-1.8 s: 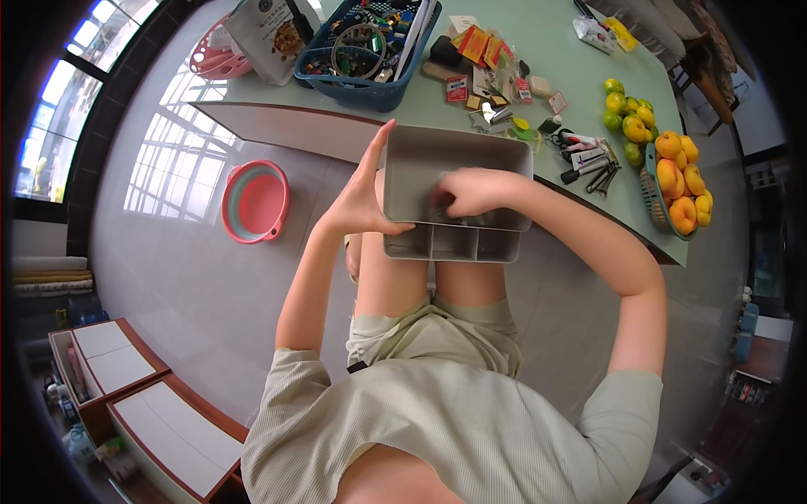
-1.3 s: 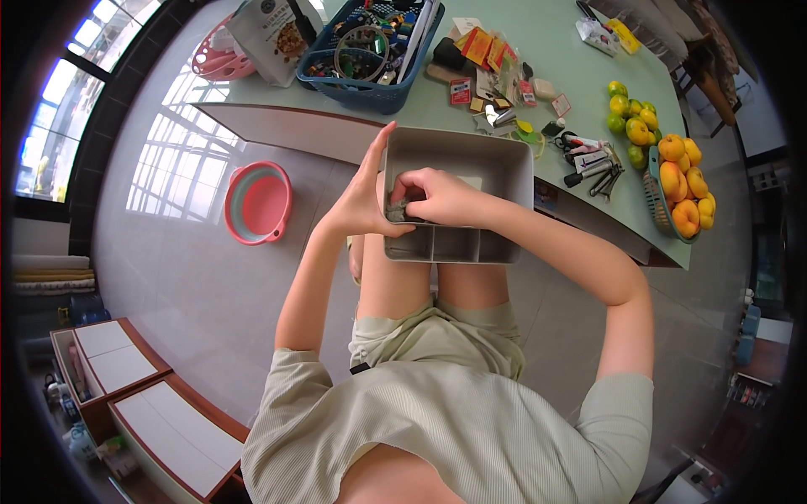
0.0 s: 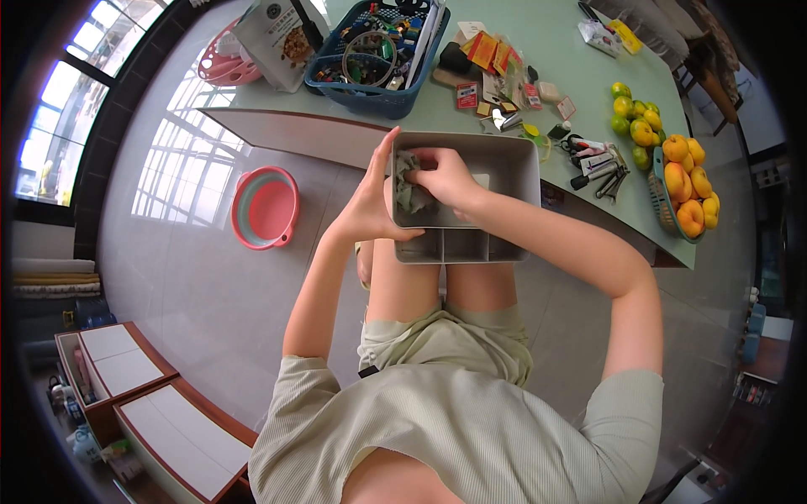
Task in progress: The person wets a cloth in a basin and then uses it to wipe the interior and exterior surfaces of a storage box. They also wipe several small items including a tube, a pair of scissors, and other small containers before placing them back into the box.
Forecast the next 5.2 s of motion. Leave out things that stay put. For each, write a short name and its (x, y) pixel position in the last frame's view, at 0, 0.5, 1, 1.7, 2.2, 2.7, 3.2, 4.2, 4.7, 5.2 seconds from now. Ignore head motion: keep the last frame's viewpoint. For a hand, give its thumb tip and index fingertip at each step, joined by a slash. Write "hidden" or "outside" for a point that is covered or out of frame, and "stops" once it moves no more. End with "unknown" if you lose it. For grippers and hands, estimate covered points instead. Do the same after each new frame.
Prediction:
gray compartment storage box: (465, 195) (463, 197) (467, 197) (465, 198) (465, 198) (468, 204) (467, 203) (466, 199) (478, 185) (478, 176)
gray-green cloth: (409, 184) (411, 141) (420, 130) (495, 141) (424, 137) (527, 151) (530, 216) (524, 200) (559, 184) (550, 193)
left hand: (417, 230)/(394, 131) (419, 230)/(397, 131) (421, 227)/(393, 130) (418, 229)/(398, 130) (420, 230)/(399, 132) (419, 236)/(395, 136) (420, 234)/(395, 134) (455, 271)/(453, 262) (467, 217)/(463, 206) (480, 196)/(470, 188)
right hand: (403, 180)/(401, 165) (433, 155)/(433, 147) (419, 150)/(420, 123) (500, 154)/(495, 135) (425, 148)/(422, 132) (524, 161)/(527, 138) (529, 218)/(535, 215) (531, 189)/(542, 195) (565, 204)/(572, 177) (526, 216)/(541, 191)

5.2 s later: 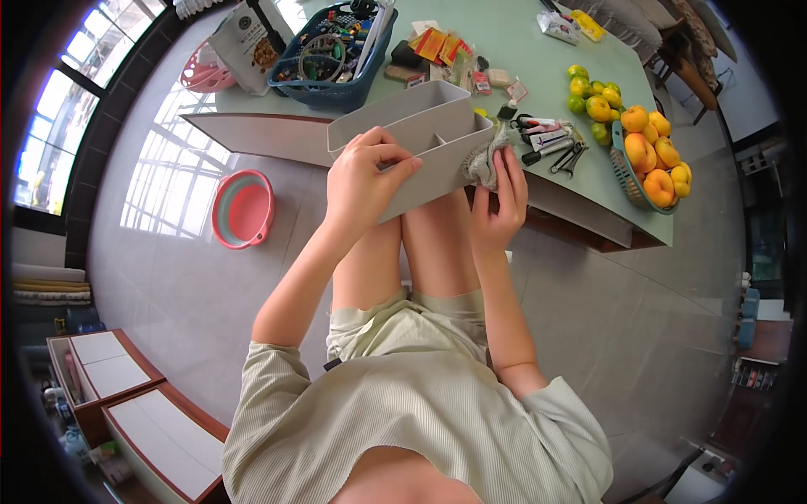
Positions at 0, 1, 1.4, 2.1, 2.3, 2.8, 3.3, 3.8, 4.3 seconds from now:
gray compartment storage box: (414, 150) (426, 152) (418, 174) (414, 182) (410, 186) (413, 176) (410, 172) (398, 190) (362, 222)
gray-green cloth: (488, 161) (494, 178) (496, 184) (403, 221) (419, 204) (441, 171) (404, 207) (456, 186) (411, 233)
left hand: (414, 166)/(406, 161) (413, 183)/(410, 172) (370, 216)/(371, 204) (386, 179)/(380, 182) (389, 187)/(383, 190) (396, 171)/(390, 176) (378, 162)/(370, 175) (373, 193)/(368, 193) (400, 186)/(380, 181)
right hand: (467, 187)/(477, 159) (506, 198)/(510, 162) (497, 196)/(492, 159) (422, 240)/(417, 215) (435, 218)/(420, 196) (451, 190)/(435, 141) (430, 216)/(405, 172) (459, 194)/(461, 150) (418, 251)/(418, 210)

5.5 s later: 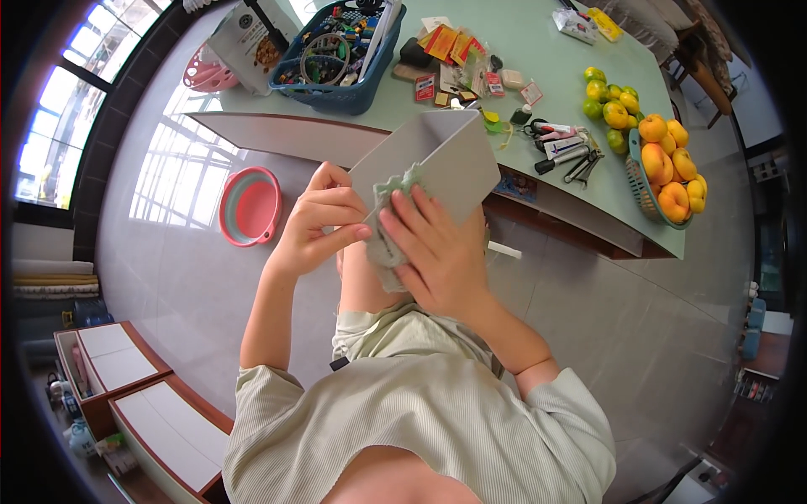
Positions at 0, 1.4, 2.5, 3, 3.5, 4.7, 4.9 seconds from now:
gray compartment storage box: (426, 183) (390, 194) (403, 199) (416, 189) (398, 185) (449, 188) (451, 191)
gray-green cloth: (392, 226) (461, 155) (436, 256) (497, 192) (477, 211) (522, 213) (526, 219)
left hand: (368, 237)/(358, 228) (325, 257)/(319, 246) (414, 255)/(409, 235) (426, 279)/(430, 268) (436, 266)/(442, 258) (382, 187)/(364, 198) (384, 182)/(373, 192)
right hand: (411, 256)/(389, 207) (458, 155)/(460, 124) (435, 277)/(446, 226) (499, 204)/(512, 159) (487, 215)/(478, 191) (527, 207)/(522, 182) (534, 211)/(530, 185)

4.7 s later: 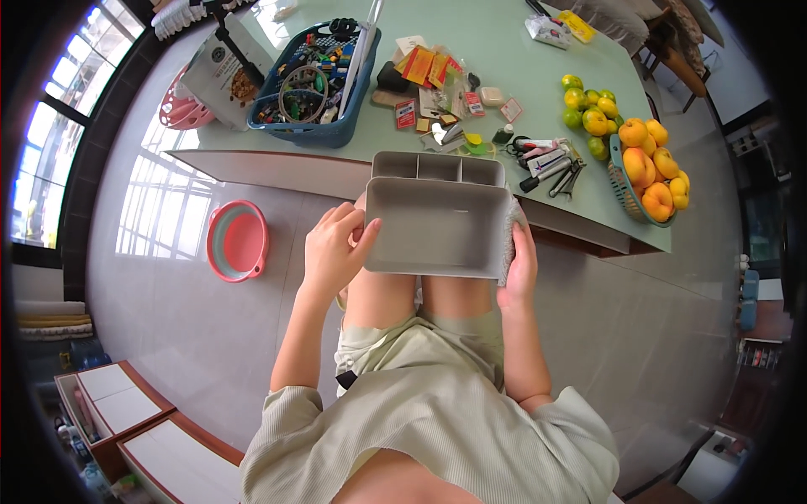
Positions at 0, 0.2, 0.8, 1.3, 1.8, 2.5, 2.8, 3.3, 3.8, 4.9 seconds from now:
gray-green cloth: (512, 233) (516, 238) (559, 224) (431, 196) (440, 214) (455, 214) (459, 209) (469, 240) (452, 225) (442, 239)
small white and red tube: (537, 144) (537, 144) (537, 144) (537, 144) (537, 144) (542, 139) (556, 166) (477, 194) (482, 213) (422, 207)
left hand: (373, 222)/(355, 235) (375, 218)/(364, 228) (364, 211)/(347, 220) (453, 210)/(455, 180) (412, 183)/(432, 179) (437, 189)/(458, 188) (413, 179)/(456, 173) (474, 216)/(485, 209) (450, 219)/(454, 201) (411, 213)/(438, 216)
right hand: (516, 227)/(509, 201) (524, 230)/(518, 204) (582, 227)/(568, 200) (439, 251)/(460, 177) (567, 168)/(564, 153) (555, 147)/(557, 140) (578, 152)/(571, 151) (477, 198)/(478, 196) (507, 205)/(504, 203) (448, 249)/(463, 246)

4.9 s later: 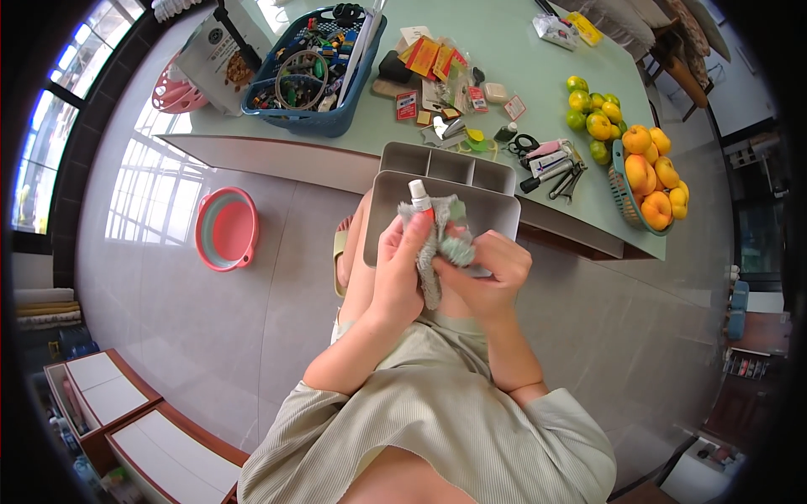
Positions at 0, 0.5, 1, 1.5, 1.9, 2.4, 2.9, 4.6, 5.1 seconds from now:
gray-green cloth: (441, 242) (428, 247) (364, 203) (344, 157) (349, 167) (355, 168) (357, 160) (385, 200) (424, 232)
small white and red tube: (422, 208) (463, 223) (418, 211) (418, 139) (415, 152) (407, 161) stops
silver nail clipper: (454, 127) (454, 127) (454, 127) (454, 127) (453, 128) (452, 129) (451, 130) (450, 195) (449, 195)
left hand: (411, 214)/(438, 218) (453, 233)/(458, 220) (387, 195)/(378, 191) (357, 141)/(353, 138) (358, 145)/(358, 150) (364, 147)/(363, 151) (369, 141)/(368, 144) (363, 169)/(389, 160) (413, 200)/(429, 184)
right hand: (447, 252)/(462, 250) (464, 219)/(462, 195) (448, 220)/(449, 196) (446, 151)/(447, 138) (423, 157)/(419, 146) (458, 139)/(456, 126) (468, 133)/(462, 125) (434, 221)/(434, 199) (439, 205)/(452, 180)

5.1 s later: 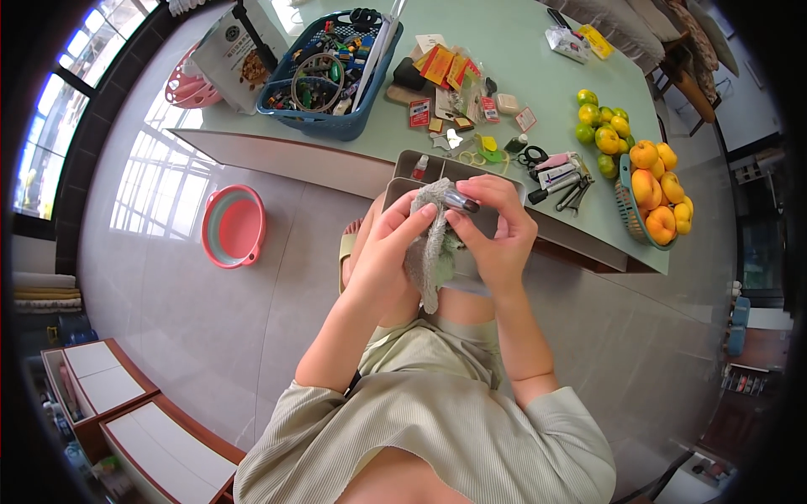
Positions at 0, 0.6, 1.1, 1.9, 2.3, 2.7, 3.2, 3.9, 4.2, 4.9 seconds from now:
gray-green cloth: (434, 237) (439, 246) (443, 250) (430, 228) (417, 240) (417, 241) (429, 238) (444, 253) (447, 249) (465, 230)
silver nail clipper: (460, 202) (464, 197) (455, 200) (466, 208) (445, 203) (440, 223) (458, 209) (459, 215) (481, 208) (513, 205)
left hand: (424, 205)/(441, 191) (433, 214)/(442, 194) (434, 218)/(452, 202) (429, 243)/(446, 218) (430, 224)/(428, 211) (424, 219)/(421, 220) (420, 195)/(439, 188) (447, 205)/(463, 215) (453, 210)/(463, 216) (467, 195)/(478, 196)
right hand: (450, 211)/(464, 188) (457, 209)/(469, 183) (449, 216)/(453, 187) (461, 214)/(460, 206) (459, 215)/(457, 204) (460, 232)/(443, 203) (454, 228)/(465, 192) (458, 233)/(466, 205) (471, 232)/(488, 198) (503, 213)/(511, 197)

